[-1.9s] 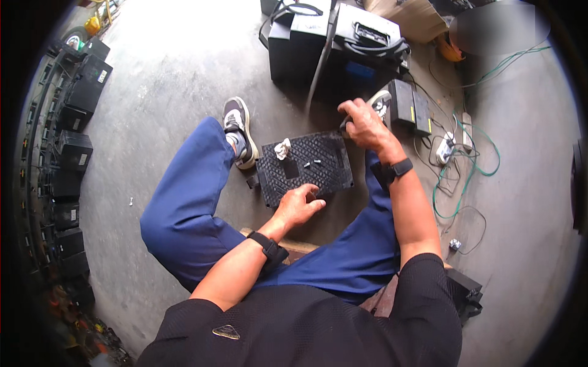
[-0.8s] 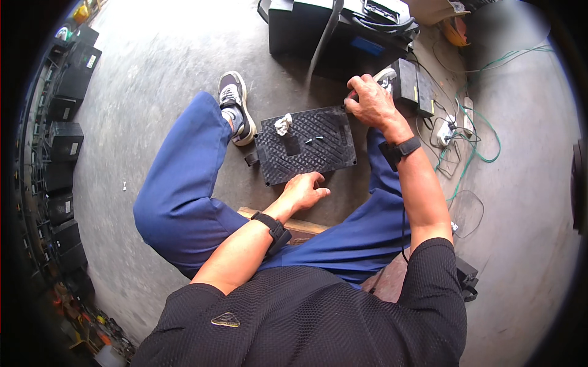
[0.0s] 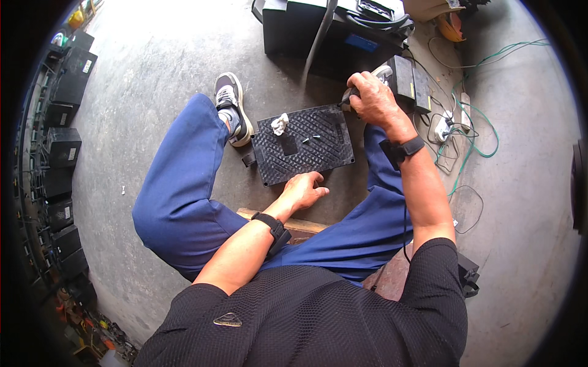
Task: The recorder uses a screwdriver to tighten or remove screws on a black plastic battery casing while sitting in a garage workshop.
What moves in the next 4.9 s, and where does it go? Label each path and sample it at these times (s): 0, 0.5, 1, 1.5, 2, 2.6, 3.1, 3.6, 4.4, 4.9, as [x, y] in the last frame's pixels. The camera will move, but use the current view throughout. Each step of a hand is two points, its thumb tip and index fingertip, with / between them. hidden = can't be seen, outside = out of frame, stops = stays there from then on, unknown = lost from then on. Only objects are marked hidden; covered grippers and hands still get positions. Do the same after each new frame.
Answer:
screwdriver with black and red handle: [350, 94] [366, 87] [364, 107] [336, 153] [345, 149] [298, 190] hidden hidden [263, 187] hidden
small silver screw: hidden hidden [317, 119] [286, 152] stops
left hand: [325, 191]/[319, 178] [326, 190]/[319, 177] [329, 191]/[323, 184] [289, 155]/[284, 148] [293, 150]/[291, 147] [228, 107]/[225, 102] [217, 109]/[215, 105] [243, 106]/[246, 103] [252, 111]/[250, 107] [252, 113]/[251, 109]
right hand: [356, 96]/[352, 84] [371, 87]/[369, 75] [381, 107]/[380, 92] [348, 157]/[350, 146] [361, 152]/[364, 144] [308, 195]/[312, 182] [266, 192]/[263, 190] [270, 188]/[269, 182] [269, 194]/[271, 185] [268, 198]/[265, 196]

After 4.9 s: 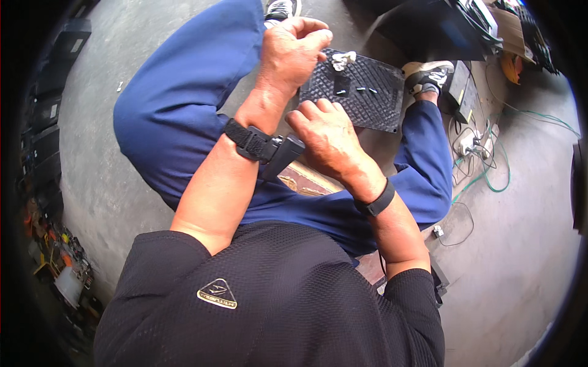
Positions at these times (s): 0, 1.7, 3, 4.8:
left hand: [328, 33]/[327, 29] [289, 8]/outside [293, 24]/[296, 8] [297, 26]/[297, 9]

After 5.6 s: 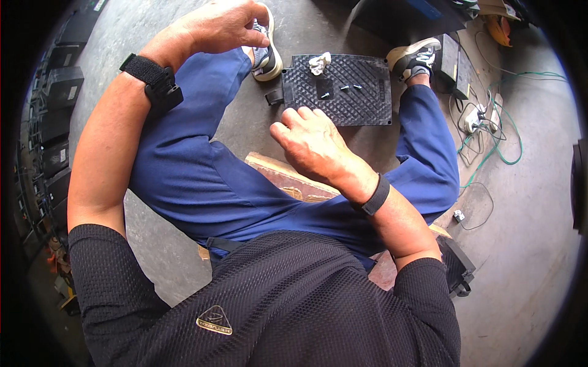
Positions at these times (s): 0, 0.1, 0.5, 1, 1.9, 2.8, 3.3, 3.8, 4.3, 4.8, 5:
left hand: [263, 41]/[260, 23] [263, 41]/[260, 23] [262, 43]/[257, 27] [264, 45]/[259, 30] [265, 45]/[260, 28] [265, 46]/[262, 29] [265, 47]/[260, 27] [264, 47]/[261, 28] [271, 43]/[267, 26] [288, 45]/[284, 25] [292, 43]/[288, 24]
right hand: [287, 143]/[288, 138] [285, 143]/[286, 137] [284, 141]/[285, 135] [288, 141]/[287, 134] [290, 139]/[290, 135] [287, 142]/[287, 136] [286, 137]/[284, 132] [288, 139]/[287, 134] [295, 138]/[289, 129] [294, 137]/[286, 126] [300, 137]/[291, 123]

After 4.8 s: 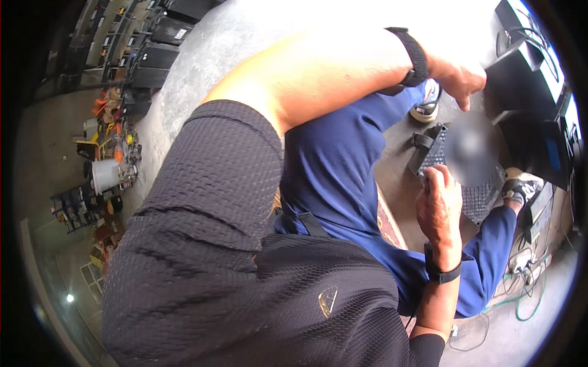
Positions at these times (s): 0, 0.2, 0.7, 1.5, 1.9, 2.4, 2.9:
left hand: [459, 110]/[464, 92] [461, 110]/[466, 92] [472, 113]/[470, 94] [471, 106]/[469, 91] [473, 106]/[471, 89] [463, 109]/[467, 85] [450, 97]/[453, 79]
right hand: [422, 184]/[425, 172] [425, 187]/[429, 173] [428, 186]/[432, 172] [433, 191]/[434, 172] [437, 193]/[435, 173] [423, 191]/[423, 174] [421, 190]/[423, 178]

